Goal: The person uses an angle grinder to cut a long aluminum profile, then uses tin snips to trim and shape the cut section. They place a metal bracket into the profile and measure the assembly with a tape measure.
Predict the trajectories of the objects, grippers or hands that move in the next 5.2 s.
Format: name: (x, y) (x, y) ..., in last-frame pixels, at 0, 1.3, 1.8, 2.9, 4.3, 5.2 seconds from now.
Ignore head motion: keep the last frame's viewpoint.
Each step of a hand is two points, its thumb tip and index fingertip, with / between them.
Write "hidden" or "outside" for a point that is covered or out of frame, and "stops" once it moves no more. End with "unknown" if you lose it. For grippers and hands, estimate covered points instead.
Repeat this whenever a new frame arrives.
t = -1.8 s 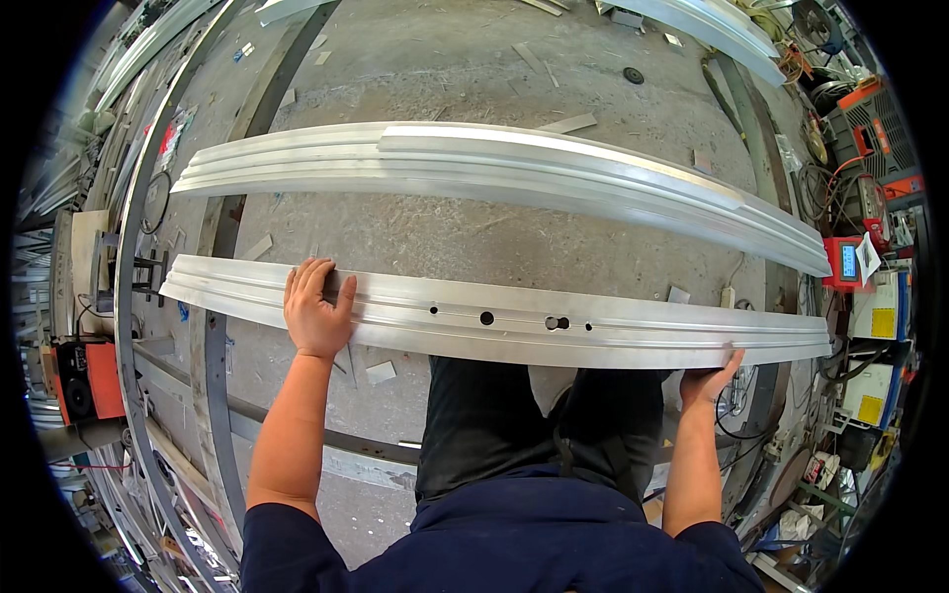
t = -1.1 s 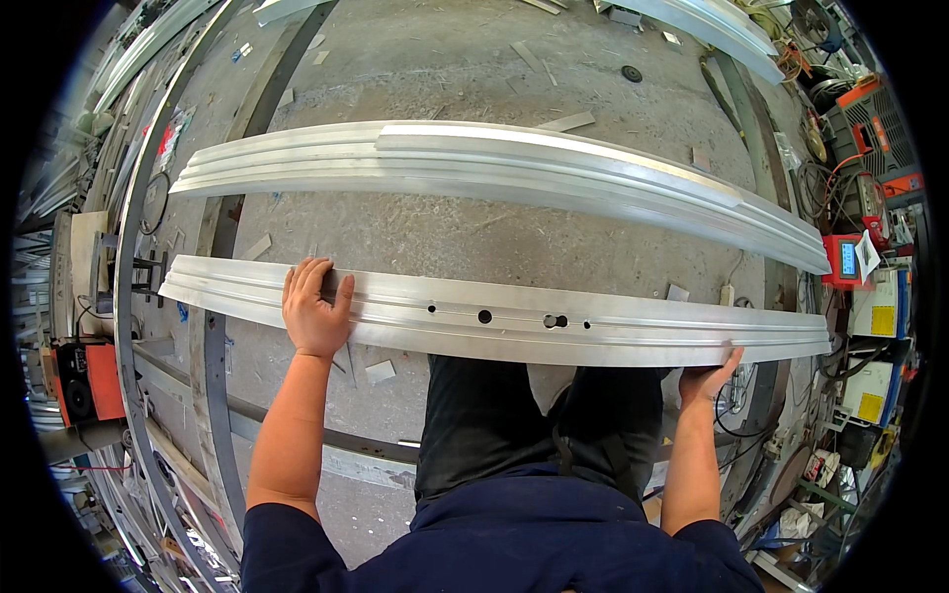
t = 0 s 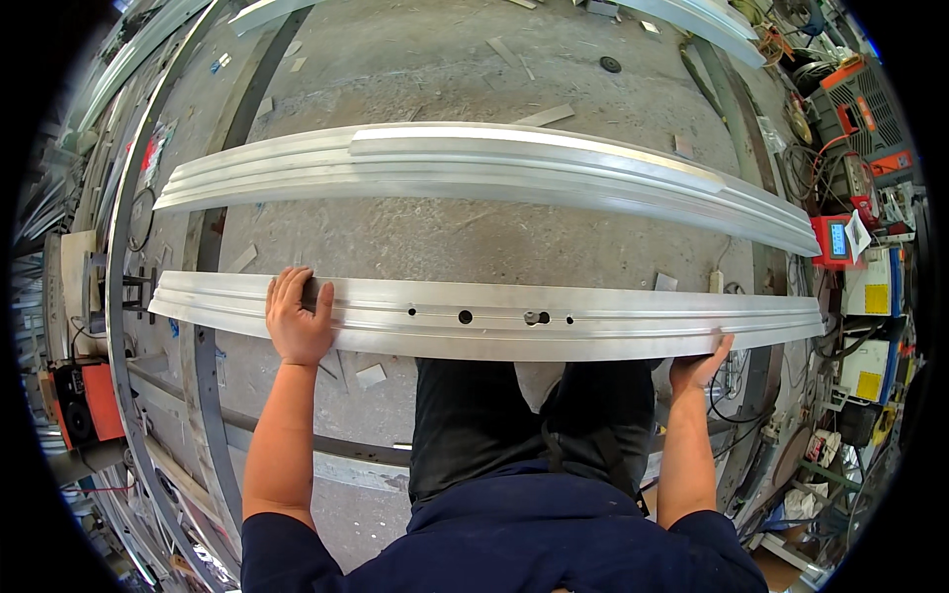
long aluminum profile with lock slot and holes: (477, 320) (483, 328) (474, 307) (485, 259) (491, 254) (491, 254)
steel mortise lock body: hidden hidden hidden hidden (681, 485) (590, 512)
left hand: (328, 285)/(309, 274) (329, 294)/(312, 279) (333, 288)/(311, 268) (377, 286)/(364, 222) (311, 252)/(304, 187) (377, 326)/(357, 248)
right hand: (733, 337)/(709, 315) (734, 341)/(707, 320) (723, 325)/(697, 304) (719, 285)/(703, 293) (672, 480)/(664, 485) (594, 512)/(596, 514)

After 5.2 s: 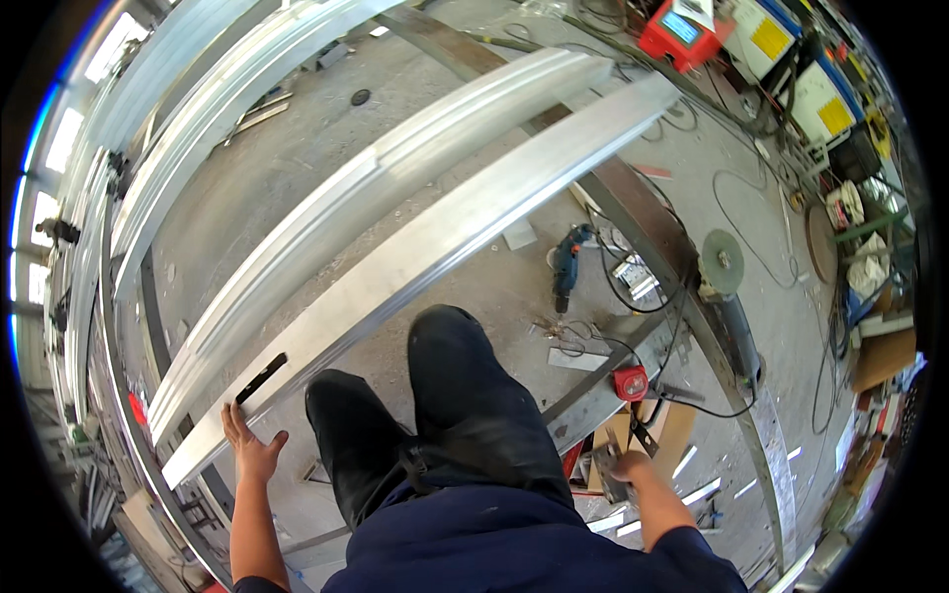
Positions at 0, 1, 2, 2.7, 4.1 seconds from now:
steel mortise lock body: (611, 471) (284, 390) (248, 345) (250, 375) (277, 369)
left hand: (280, 439)/(230, 402) (289, 437)/(275, 411) (242, 394)/(228, 383) (220, 380)/(232, 386) (251, 407)/(242, 394)
right hand: (613, 470)/(622, 468) (300, 407)/(288, 375) (243, 341)/(245, 324) (265, 370)/(250, 357) (328, 336)/(320, 319)

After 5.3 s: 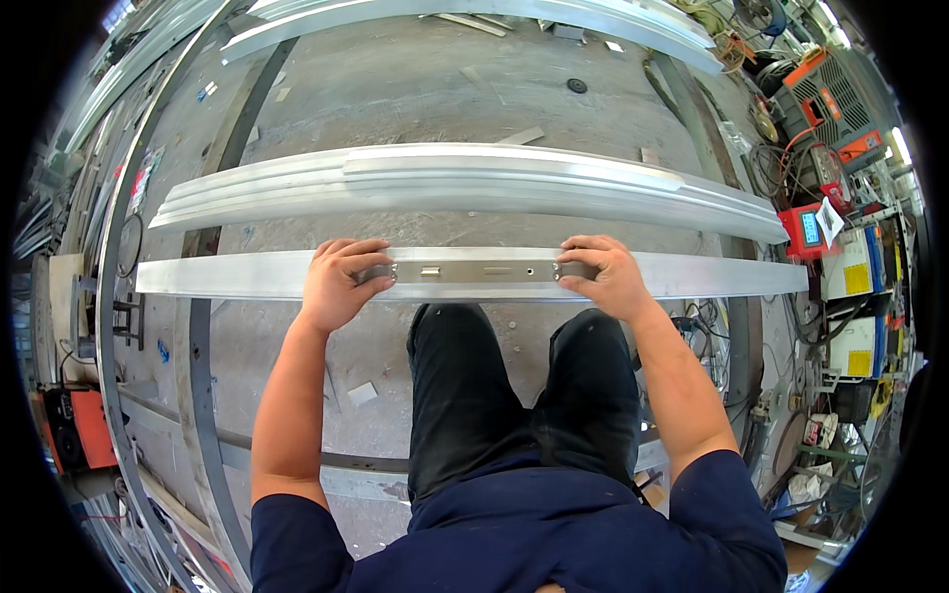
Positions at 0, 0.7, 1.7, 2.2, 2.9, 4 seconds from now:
left hand: (388, 284)/(385, 264) (382, 286)/(382, 265) (382, 289)/(378, 265) (382, 292)/(378, 268) (380, 294)/(377, 269) (375, 299)/(373, 271)

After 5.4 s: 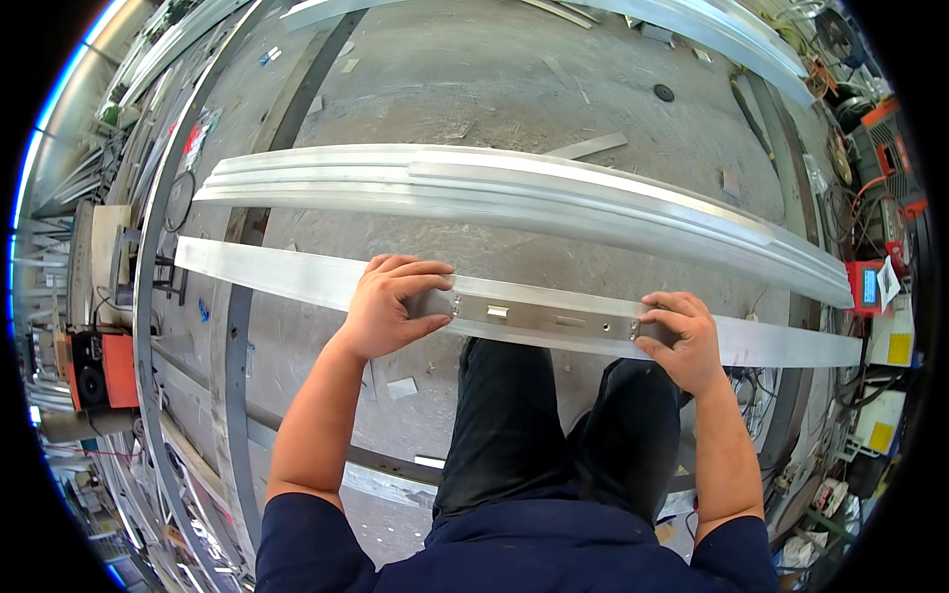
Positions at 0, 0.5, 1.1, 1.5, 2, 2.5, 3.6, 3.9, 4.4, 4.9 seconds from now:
left hand: (445, 320)/(446, 290) (445, 319)/(446, 293) (451, 318)/(450, 297) (454, 317)/(454, 295) (449, 316)/(451, 279) (443, 319)/(447, 286) (435, 318)/(437, 289) (425, 312)/(427, 268) (395, 250)/(393, 225) (374, 179)/(361, 160)

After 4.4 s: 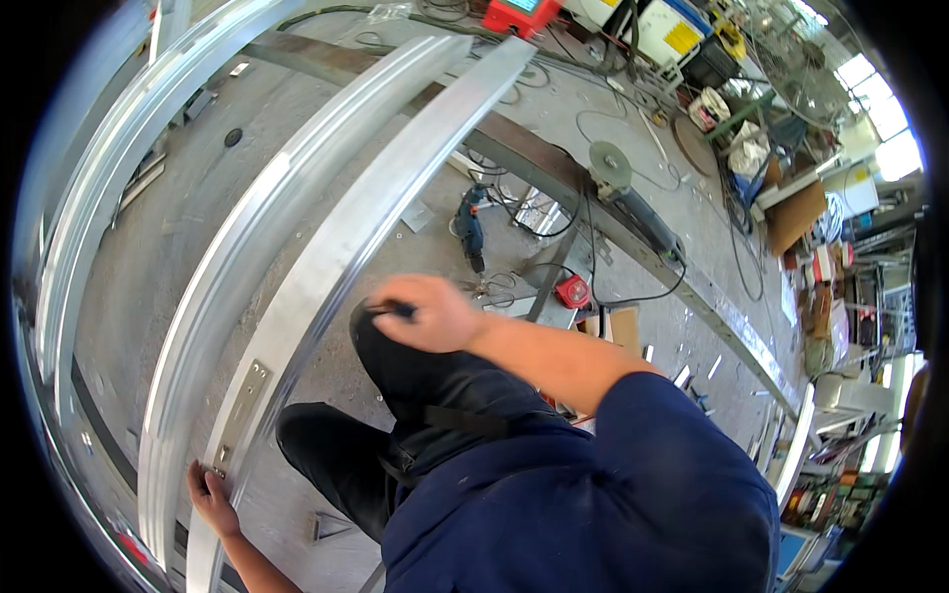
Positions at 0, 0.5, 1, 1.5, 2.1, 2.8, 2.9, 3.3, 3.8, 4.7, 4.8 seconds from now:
flat metal strike plate: hidden hidden (677, 247) (354, 474) (344, 495) (244, 427) (230, 440) (222, 447) (224, 437) (232, 428) (232, 429)
left hand: (203, 471)/(192, 459) (153, 457)/(147, 453) (202, 490)/(177, 479) (387, 464)/(350, 453) (365, 511)/(346, 494) (280, 542)/(263, 544) (259, 525)/(237, 525) (238, 474)/(209, 468) (238, 466)/(215, 456) stops
right hand: (387, 317)/(382, 302) (615, 272)/(615, 277) (681, 253)/(680, 253) (377, 449)/(373, 447) (380, 463)/(377, 464) (284, 406)/(263, 397) (269, 407)/(244, 399) (260, 419)/(236, 413) (258, 408)/(232, 397) (280, 377)/(263, 366) (279, 378)/(262, 367)

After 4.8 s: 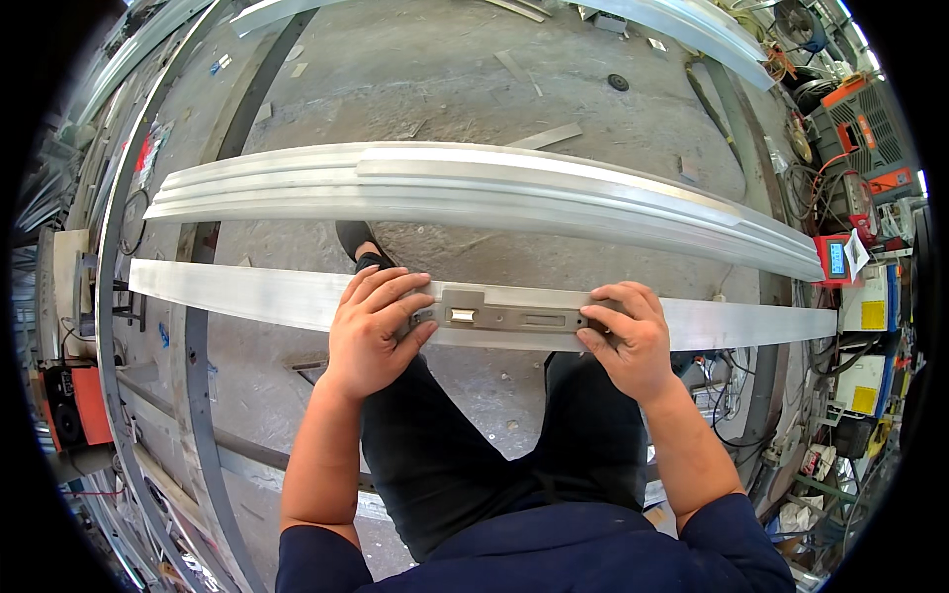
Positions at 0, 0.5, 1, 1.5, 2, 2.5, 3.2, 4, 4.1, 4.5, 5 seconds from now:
red tape measure: hidden hidden hidden hidden hidden hidden (703, 466) (561, 474) (604, 467) (691, 492) (624, 485)
right hand: (584, 336)/(588, 314) (584, 335)/(589, 314) (580, 335)/(587, 312) (580, 337)/(591, 307) (575, 341)/(586, 306) (704, 422)/(716, 412) (697, 469)/(699, 461) (558, 481)/(545, 438) (603, 463)/(590, 426) (678, 436)/(677, 434) (605, 425)/(606, 421)

